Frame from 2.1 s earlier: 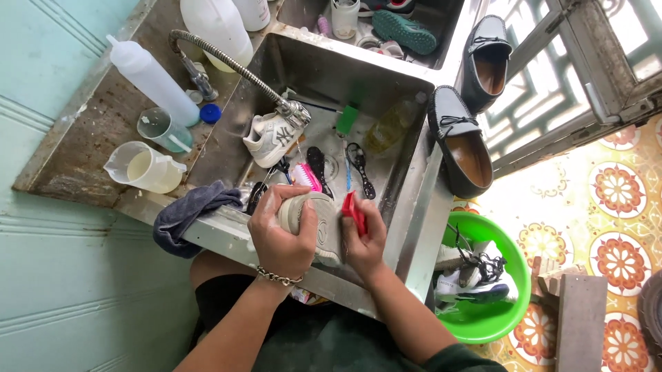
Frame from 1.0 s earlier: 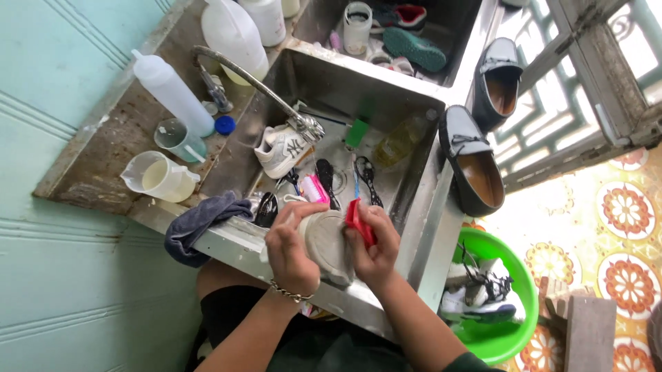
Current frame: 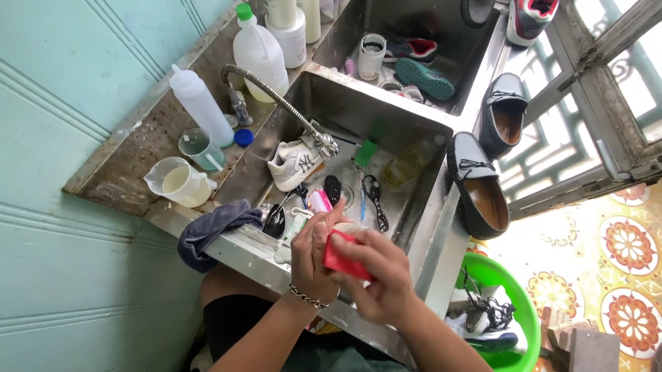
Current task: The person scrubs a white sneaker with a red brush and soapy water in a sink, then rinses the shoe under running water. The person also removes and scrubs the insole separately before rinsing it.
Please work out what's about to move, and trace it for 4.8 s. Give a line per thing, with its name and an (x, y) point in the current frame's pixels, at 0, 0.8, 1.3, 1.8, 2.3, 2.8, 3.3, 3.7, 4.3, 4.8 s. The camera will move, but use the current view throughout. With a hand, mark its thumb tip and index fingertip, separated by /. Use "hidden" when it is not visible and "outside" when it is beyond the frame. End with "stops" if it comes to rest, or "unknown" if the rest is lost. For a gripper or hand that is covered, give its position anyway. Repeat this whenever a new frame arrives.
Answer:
white sneaker: (345, 236) (343, 249) (330, 257) (289, 260) (293, 261) (324, 248) (328, 246) (328, 249) (320, 264) (309, 272)
red scrub brush: (346, 256) (361, 264) (375, 254) (372, 249) (370, 245) (356, 278) (352, 297) (369, 269) (358, 279) (331, 295)
left hand: (312, 229)/(342, 201) (317, 224)/(347, 221) (347, 259)/(328, 230) (296, 322)/(285, 306) (313, 316)/(288, 277) (349, 302)/(337, 250) (354, 307)/(346, 249) (353, 304)/(346, 255) (326, 328)/(317, 286) (310, 330)/(304, 303)
right hand: (332, 276)/(332, 252) (356, 273)/(360, 265) (365, 255)/(371, 239) (358, 277)/(364, 269) (371, 263)/(367, 233) (354, 250)/(365, 271) (357, 267)/(369, 288) (374, 244)/(383, 264) (366, 253)/(377, 273) (331, 267)/(347, 284)

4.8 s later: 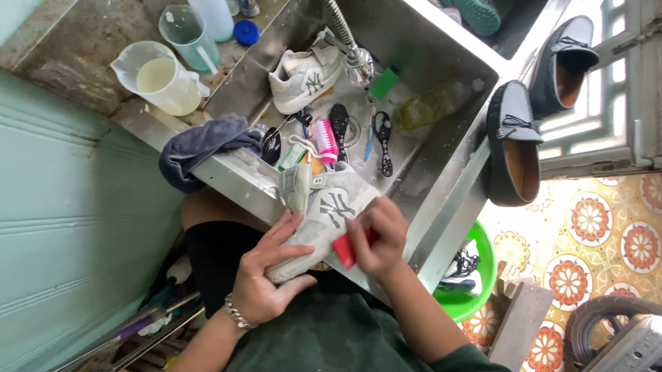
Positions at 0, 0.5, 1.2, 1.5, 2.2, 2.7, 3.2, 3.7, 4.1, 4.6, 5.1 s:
white sneaker: (321, 217) (322, 215) (326, 211) (325, 211) (327, 209) (319, 216) (371, 199) (366, 217) (354, 220) (341, 222) (336, 209)
red scrub brush: (349, 248) (371, 219) (386, 184) (383, 185) (381, 205) (399, 194) (427, 248) (451, 218) (410, 262) (409, 223) (408, 198)
left hand: (316, 277)/(313, 250) (313, 270)/(309, 247) (310, 266)/(310, 243) (311, 265)/(310, 242) (315, 253)/(306, 241) (373, 192)/(341, 170) (402, 228)/(386, 225) (397, 247)/(384, 226) (389, 248)/(376, 235) (368, 249)/(367, 229) (362, 239)/(365, 242)
right hand: (353, 218)/(367, 238) (385, 195)/(392, 214) (390, 164)/(406, 181) (384, 167)/(398, 186) (388, 181)/(395, 200) (415, 180)/(413, 197) (456, 215)/(454, 244) (479, 194)/(473, 222) (432, 228)/(430, 251) (430, 197)/(428, 220) (426, 176)/(432, 201)

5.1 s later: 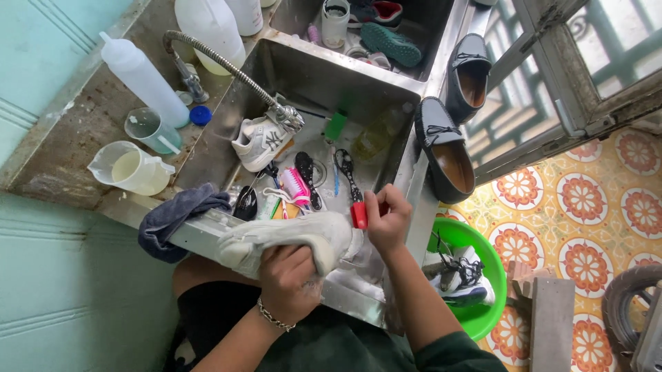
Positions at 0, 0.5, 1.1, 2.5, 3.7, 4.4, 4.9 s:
white sneaker: (290, 238) (302, 228) (305, 230) (295, 236) (284, 235) (290, 275) (278, 267)
red scrub brush: (359, 215) (355, 245) (359, 242) (332, 279) (298, 273) (340, 246) (312, 272)
left hand: (319, 259)/(322, 262) (340, 278)/(309, 271) (338, 276)/(316, 271) (319, 301)/(309, 293) (333, 308)/(246, 246) (291, 347)/(273, 256) (271, 336)/(254, 249)
right hand: (370, 192)/(380, 212) (361, 224)/(369, 244) (367, 217)/(374, 239) (330, 250)/(350, 264) (299, 244)/(317, 261) (343, 221)/(356, 236) (310, 246)/(329, 256)

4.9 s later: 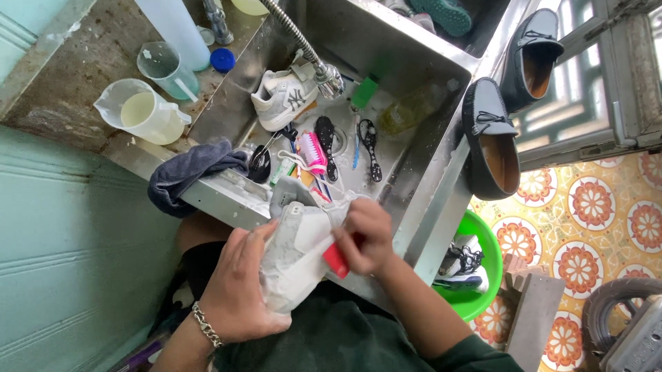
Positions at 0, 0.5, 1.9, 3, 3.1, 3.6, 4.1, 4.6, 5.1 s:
white sneaker: (298, 246) (297, 240) (294, 237) (291, 236) (294, 239) (296, 244) (299, 241) (328, 235) (346, 217)
red scrub brush: (336, 258) (365, 201) (361, 198) (392, 241) (392, 252) (368, 295) (385, 277) (411, 239) (369, 309)
left hand: (285, 316)/(275, 225) (273, 310)/(263, 226) (266, 291)/(260, 214) (335, 266)/(355, 230) (340, 267)/(362, 235) (374, 268)/(373, 238) (372, 269)/(372, 238) (382, 285)/(372, 243) (379, 260)/(381, 244)
right hand: (337, 231)/(356, 243) (368, 178)/(380, 195) (360, 176)/(375, 189) (400, 216)/(399, 238) (403, 223)/(410, 248) (380, 262)/(393, 279) (400, 245)/(410, 268) (437, 215)/(439, 242) (387, 275)/(399, 299)

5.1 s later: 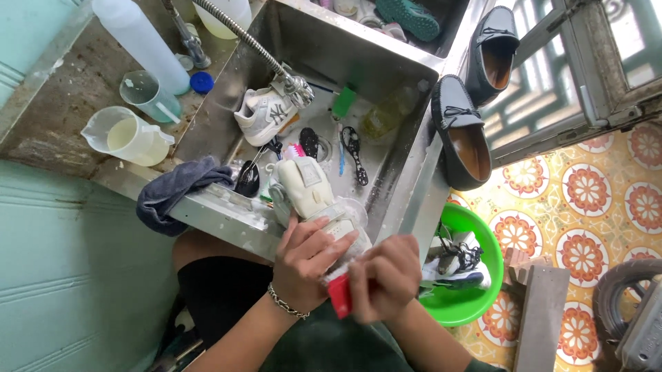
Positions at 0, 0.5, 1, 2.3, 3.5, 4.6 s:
white sneaker: (319, 212) (307, 258) (289, 258) (282, 259) (283, 256) (335, 163)
red scrub brush: (340, 295) (365, 230) (299, 320) (358, 228) (355, 239) (381, 164)
gray insole: hidden (325, 217) (303, 239) (315, 259) (313, 267) (213, 227)
left hand: (353, 250)/(354, 235) (287, 310)/(283, 306) (278, 297)/(274, 279) (301, 259)/(296, 269) (301, 263)/(293, 257) (201, 230)/(185, 218)
right hand: (355, 260)/(369, 283) (393, 220)/(347, 197) (292, 358)/(270, 295) (326, 257)/(336, 229) (323, 262)/(335, 236) (362, 166)/(362, 168)

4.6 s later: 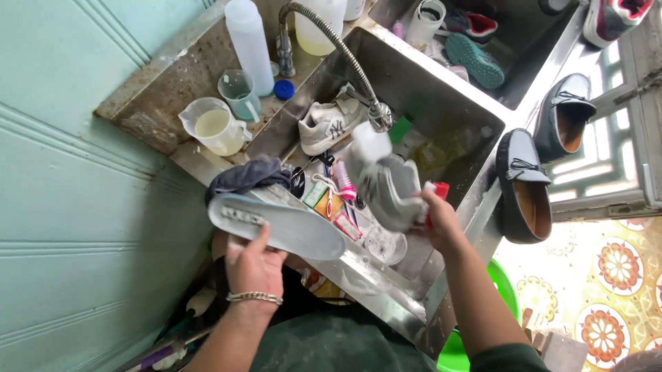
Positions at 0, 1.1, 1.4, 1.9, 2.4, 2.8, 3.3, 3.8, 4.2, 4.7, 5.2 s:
white sneaker: (389, 188) (381, 176) stops
red scrub brush: (434, 198) (359, 236) (386, 228) (357, 238) (343, 248) (352, 240) (350, 258) (383, 243) (338, 280) (364, 248) (350, 263)
gray insole: (277, 225) (317, 258) (329, 271) (333, 273) (337, 270) (333, 280) (337, 278) (345, 269) (355, 251) (354, 254) (358, 254)
left hand: (268, 226)/(252, 211) (297, 293)/(285, 280) (304, 305)/(307, 269) (334, 301)/(319, 259) (330, 295)/(322, 262) (325, 307)/(318, 275) (329, 299)/(321, 272) (337, 294)/(326, 265) (357, 316)/(336, 248) (348, 302)/(338, 254) (344, 305)/(336, 259)
right hand: (415, 196)/(413, 198) (371, 251)/(378, 253) (376, 233)/(378, 223) (350, 247)/(350, 236) (350, 265)/(342, 261) (366, 259)/(351, 247) (354, 274)/(343, 265) (379, 256)/(378, 242) (346, 301)/(339, 297) (362, 262)/(359, 251) (357, 278)/(348, 276)

